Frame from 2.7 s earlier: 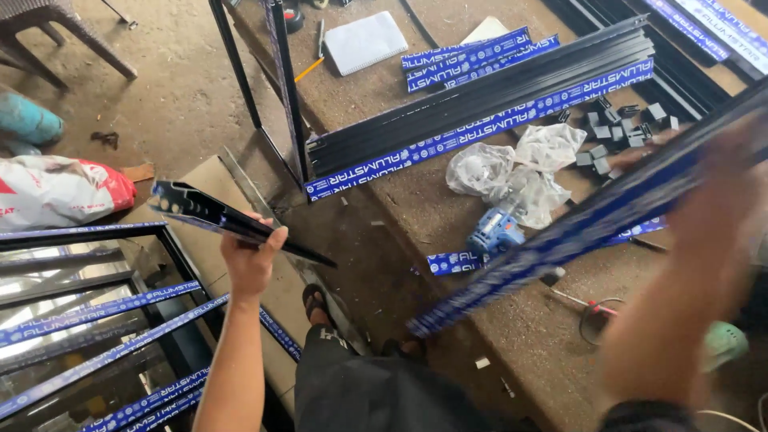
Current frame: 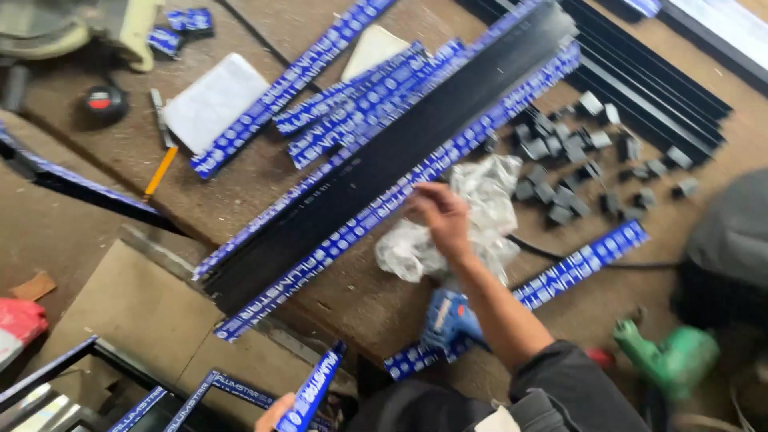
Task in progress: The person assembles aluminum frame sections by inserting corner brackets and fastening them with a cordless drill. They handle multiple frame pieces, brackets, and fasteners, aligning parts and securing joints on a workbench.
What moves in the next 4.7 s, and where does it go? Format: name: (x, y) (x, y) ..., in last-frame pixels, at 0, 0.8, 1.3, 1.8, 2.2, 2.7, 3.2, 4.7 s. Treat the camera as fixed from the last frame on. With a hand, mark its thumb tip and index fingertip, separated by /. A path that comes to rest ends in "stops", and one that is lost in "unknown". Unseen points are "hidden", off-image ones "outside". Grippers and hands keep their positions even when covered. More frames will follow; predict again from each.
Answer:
long black aluminum profile with blue tape: (312, 390) (322, 379) (341, 388) (320, 404) outside outside (304, 422) (384, 380)
black plastic corner block: hidden (600, 167) (589, 217) (465, 289) (339, 429) (492, 344) (586, 236) (570, 244)
left hand: (321, 418)/(292, 391) (328, 390)/(300, 374) outside/(330, 369) (279, 420)/(318, 377) outside/(303, 420) outside/(299, 428) outside/(299, 419) (430, 410)/(399, 352)
right hand: (417, 195)/(416, 183) (591, 169)/(602, 160) (600, 228)/(589, 213) (481, 296)/(453, 298) outside/(351, 404) (489, 340)/(502, 333) (589, 232)/(597, 227) (528, 283)/(517, 265)

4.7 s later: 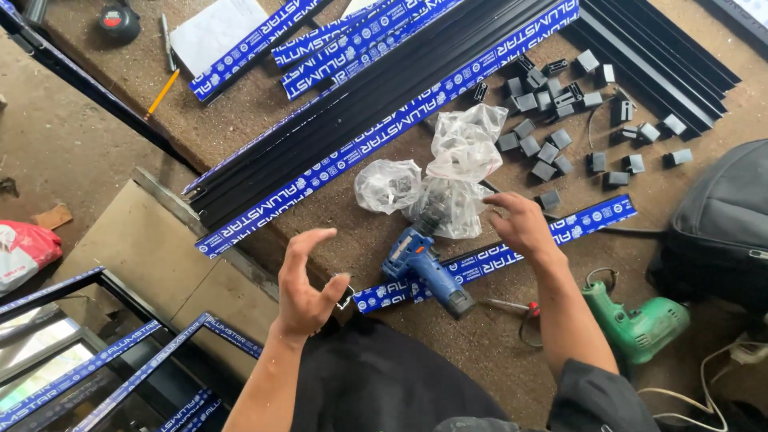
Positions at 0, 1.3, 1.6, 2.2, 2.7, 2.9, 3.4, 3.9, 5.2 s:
metal roller bracket with white wheel: hidden hidden hidden (434, 107) (456, 136) (442, 141) (344, 157) (309, 182) (419, 258)
clear plastic bag of black parts: (467, 144) (470, 132) (480, 132) (472, 135) (466, 141) stops
left hand: (348, 279)/(331, 231) (460, 145)/(459, 147) (465, 143)/(482, 125) (426, 95)/(432, 95) (460, 132)/(458, 119) (444, 129)/(445, 130) (339, 146)/(346, 139) (301, 158)/(321, 183) (415, 277)/(421, 243)
right hand: (488, 218)/(480, 200) (506, 134)/(512, 133) (520, 136)/(525, 134) (513, 133)/(519, 130) (444, 158)/(471, 117) (429, 165)/(446, 132) (371, 230)/(361, 213) (351, 225)/(348, 211) (433, 249)/(426, 259)

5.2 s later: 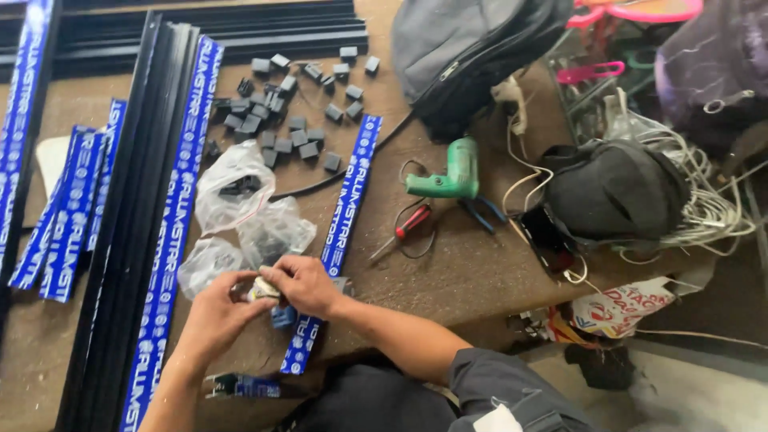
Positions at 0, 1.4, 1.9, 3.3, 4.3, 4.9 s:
metal roller bracket with white wheel: (264, 289) (259, 286) hidden (224, 325) stops
metal roller bracket with white wheel: hidden hidden (271, 254) hidden hidden (470, 252)
blue cordless drill: (288, 314) (288, 314) (288, 314) (288, 314) (294, 197) (303, 211)
short black aluminum rail with blue tape: (334, 244) (334, 244) (334, 244) (334, 244) (334, 244) (337, 226)
left hand: (275, 304)/(260, 278) (272, 296)/(258, 270) (203, 277)/(207, 273) (230, 331)/(219, 314) (324, 324)/(298, 295) (336, 320)/(308, 291)
right hand: (262, 273)/(271, 284) (274, 297)/(261, 274) (282, 264)/(268, 241) (324, 254)/(325, 231) (304, 227)/(302, 186) (321, 264)/(343, 255)

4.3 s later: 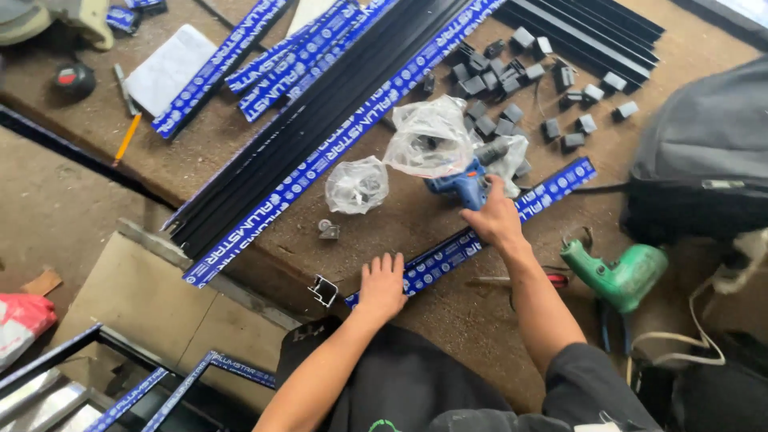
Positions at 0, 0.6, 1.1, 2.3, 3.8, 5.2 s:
metal roller bracket with white wheel: (328, 229) (328, 229) (328, 229) hidden (262, 314) outside
blue cordless drill: (466, 182) (458, 196) stops
short black aluminum rail with blue tape: (468, 238) (473, 231) (507, 238) (241, 223) outside outside
left hand: (401, 299)/(401, 260) (412, 305)/(410, 263) (454, 329)/(442, 315) (301, 266)/(293, 231) (127, 346)/(119, 335) (61, 403)/(63, 379)
right hand: (459, 217)/(484, 182) (441, 255)/(461, 261) (480, 253)/(520, 247) (353, 187)/(350, 168) (234, 350)/(234, 299) outside

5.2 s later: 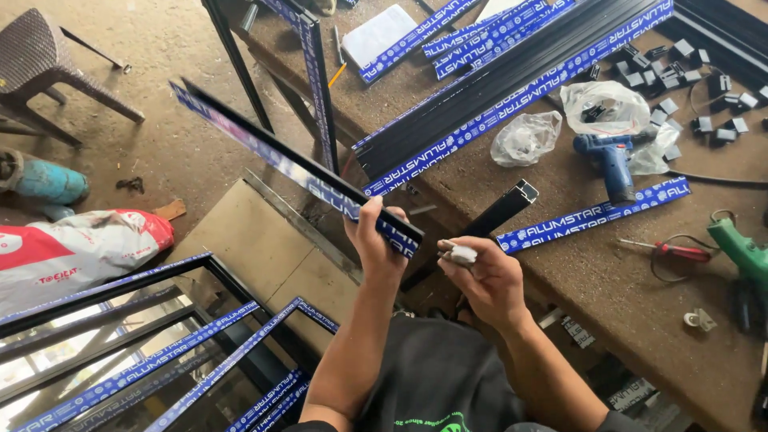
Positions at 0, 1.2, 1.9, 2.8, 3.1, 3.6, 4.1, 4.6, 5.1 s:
metal roller bracket with white wheel: (460, 253) (403, 241) (458, 250) (468, 203) (463, 208) (475, 206) (481, 208) (486, 207) (498, 201)
short black aluminum rail with blue tape: (298, 168) (283, 175) (379, 138) (387, 172) (392, 180) (404, 177) (404, 175) (407, 168) (437, 146)
left hand: (379, 199)/(364, 193) (373, 207)/(357, 198) (464, 232)/(433, 198) (448, 185)/(441, 189) (441, 190)/(439, 196) (452, 188)/(445, 188) (454, 195)/(441, 190) (468, 193)/(447, 186) (479, 194)/(472, 185)
right hand: (447, 265)/(450, 240) (403, 256)/(409, 234) (495, 258)/(524, 206) (481, 239)/(478, 207) (480, 239)/(482, 212) (492, 229)/(498, 199) (499, 212)/(503, 196) (501, 209)/(503, 204) (522, 216)/(518, 198)

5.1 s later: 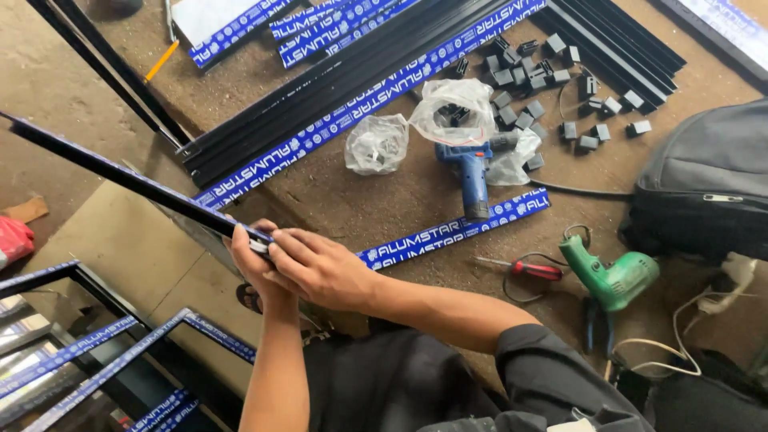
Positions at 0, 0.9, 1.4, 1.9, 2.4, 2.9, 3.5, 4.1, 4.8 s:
long black aluminum profile with blue tape: hidden (312, 275) (330, 266) (295, 274) (304, 257) (333, 255) (303, 269) (273, 283) (265, 279)
metal roller bracket with white wheel: (259, 246) (276, 244) (286, 240) (248, 250) (260, 240) (277, 257) (263, 262) (206, 276) (186, 269)
short black aluminum rail with blue tape: (138, 184) (152, 172) (157, 168) (109, 188) (119, 188) (130, 213) (115, 226) (70, 234) (116, 238)
black plastic corner block: hidden hidden hidden hidden (463, 127) (291, 269) (275, 282) (234, 284) (215, 277)
clear plastic bag of black parts: (454, 112) (459, 93) (464, 92) (459, 100) stops
left hand: (250, 233)/(247, 220) (250, 225)/(262, 222) (257, 221)/(270, 218) (220, 236)/(237, 230) (228, 227)/(243, 224) (247, 242)/(263, 238) (238, 255)/(252, 244) (169, 271)/(197, 258) (157, 263)/(192, 248)
right hand: (265, 273)/(262, 250) (438, 108)/(441, 106) (454, 101)/(457, 101) (446, 112)/(455, 108) (449, 141)/(462, 129) (299, 278)/(291, 257) (277, 309)/(261, 280) (385, 172)/(375, 148) (454, 205)/(479, 179)

